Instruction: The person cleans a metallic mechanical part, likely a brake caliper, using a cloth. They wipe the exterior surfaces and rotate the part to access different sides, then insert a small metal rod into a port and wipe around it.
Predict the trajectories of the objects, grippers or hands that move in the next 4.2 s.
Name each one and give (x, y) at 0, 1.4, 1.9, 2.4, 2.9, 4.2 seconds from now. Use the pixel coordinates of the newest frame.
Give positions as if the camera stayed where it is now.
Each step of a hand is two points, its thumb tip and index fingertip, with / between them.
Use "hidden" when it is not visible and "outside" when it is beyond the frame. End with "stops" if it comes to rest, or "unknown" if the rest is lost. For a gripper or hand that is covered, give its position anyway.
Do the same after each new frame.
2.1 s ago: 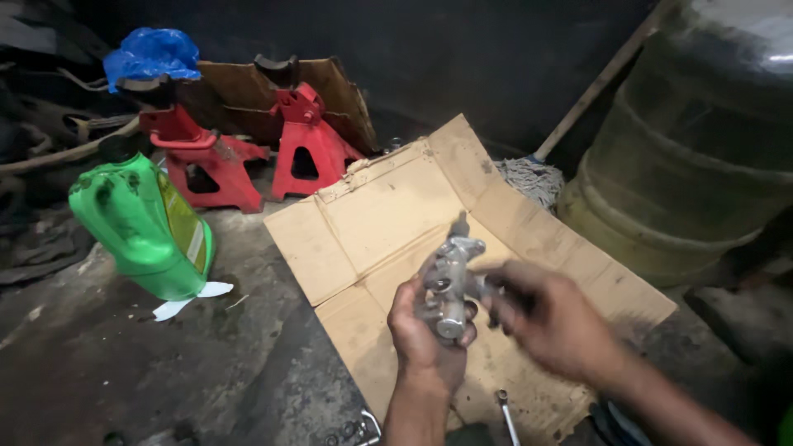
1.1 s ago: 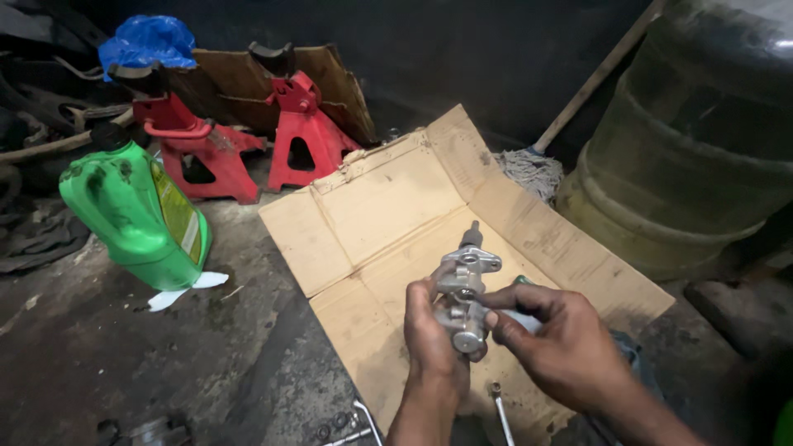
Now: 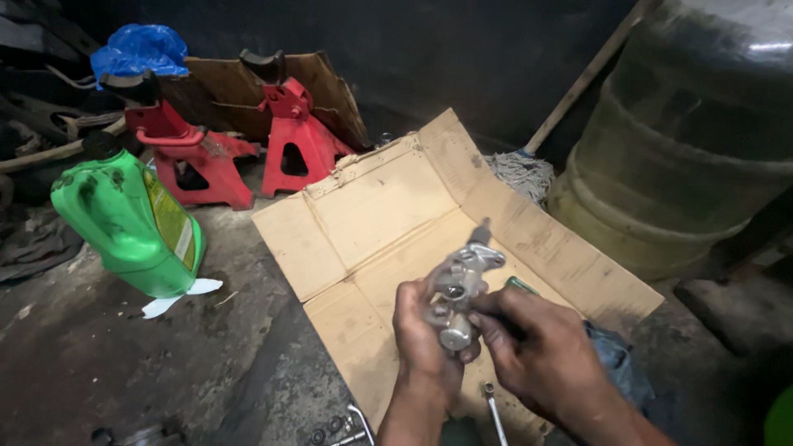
silver metal master cylinder with pushrod: (461, 290) (472, 295) (447, 296) (425, 296) stops
small gray piece of sandpaper: (486, 317) (472, 300) (486, 312) hidden hidden hidden
left hand: (417, 280)/(460, 256) (428, 286)/(469, 277) (419, 282)/(442, 265) (429, 293)/(421, 271) (427, 289)/(418, 269) (423, 286)/(410, 265)
right hand: (477, 320)/(476, 302) (481, 322)/(477, 291) (492, 318)/(490, 299) (508, 305)/(498, 291) (506, 315)/(492, 294) (509, 304)/(497, 293)

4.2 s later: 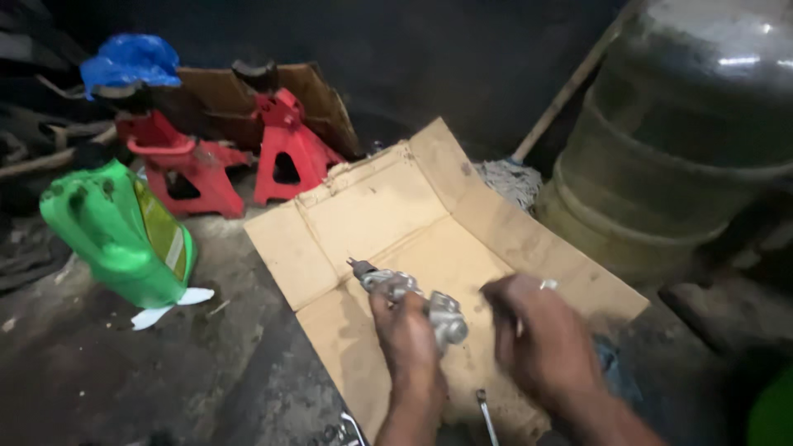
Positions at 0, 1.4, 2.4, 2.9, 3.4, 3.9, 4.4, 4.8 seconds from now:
silver metal master cylinder with pushrod: (413, 301) (408, 272) (390, 273) (385, 281) (380, 282) (363, 285) (378, 278) (381, 276)
small gray piece of sandpaper: hidden (472, 311) (466, 347) (478, 352) (449, 339) (453, 327) (450, 337) (463, 351)
left hand: (412, 288)/(400, 268) (402, 273)/(404, 253) (392, 271)/(379, 247) (389, 272)/(377, 257) (370, 281)/(376, 266) (336, 278)/(364, 269) (363, 265)/(378, 257) (372, 265)/(378, 255)
right hand: (496, 305)/(485, 294) (499, 321)/(482, 306) (465, 367)/(473, 352) (457, 346)/(470, 345) (449, 337)/(454, 344) (459, 342)/(451, 317) (463, 355)/(457, 332) (454, 364)/(452, 355)

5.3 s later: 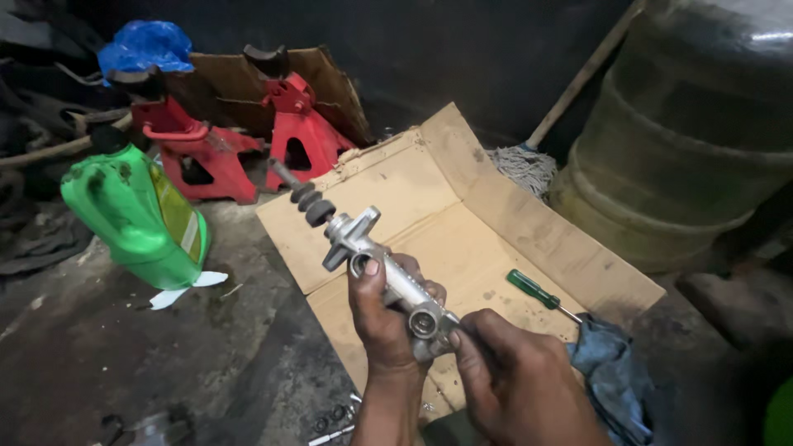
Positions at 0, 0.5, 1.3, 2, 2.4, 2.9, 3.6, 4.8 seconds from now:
silver metal master cylinder with pushrod: (384, 273) (389, 273) (368, 251) (367, 241) (369, 249) (378, 250) (370, 266) (392, 261)
dirty blue rag: (612, 373) (612, 373) (612, 373) (612, 373) (612, 373) (612, 383) (499, 388) (527, 338)
left hand: (370, 263)/(386, 252) (375, 262)/(385, 256) (350, 234)/(362, 234) (347, 234)/(366, 231) (341, 233)/(367, 234) (355, 238)/(378, 232) (341, 260)/(371, 255) (386, 247)/(384, 240)
right hand: (457, 340)/(457, 328) (473, 321)/(476, 309) (451, 406)/(467, 333) (448, 399)/(473, 324) (439, 397)/(468, 318) (580, 352)/(583, 318) (517, 353)/(509, 348) (526, 333)/(508, 296)

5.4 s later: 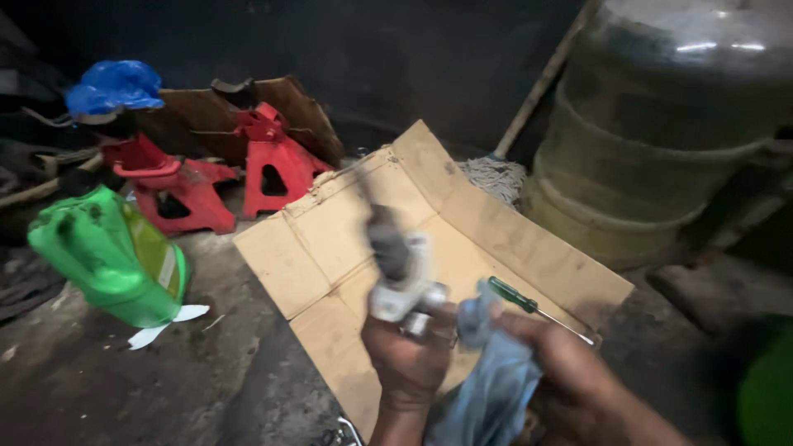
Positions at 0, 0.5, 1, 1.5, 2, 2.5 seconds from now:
silver metal master cylinder with pushrod: (404, 291) (412, 302) (453, 344) (407, 291) (435, 290) (422, 277)
dirty blue rag: (492, 374) (482, 394) (464, 403) (507, 384) (485, 402) (466, 410)
left hand: (448, 306)/(415, 277) (459, 309)/(413, 279) (471, 299)/(467, 338) (404, 263)/(408, 268) (467, 276)/(443, 277) (459, 274)/(426, 271)
right hand: (501, 307)/(476, 320) (467, 339)/(459, 344) (500, 341)/(481, 324) (484, 321)/(467, 334) (480, 350)/(478, 336) (458, 341)/(460, 350)

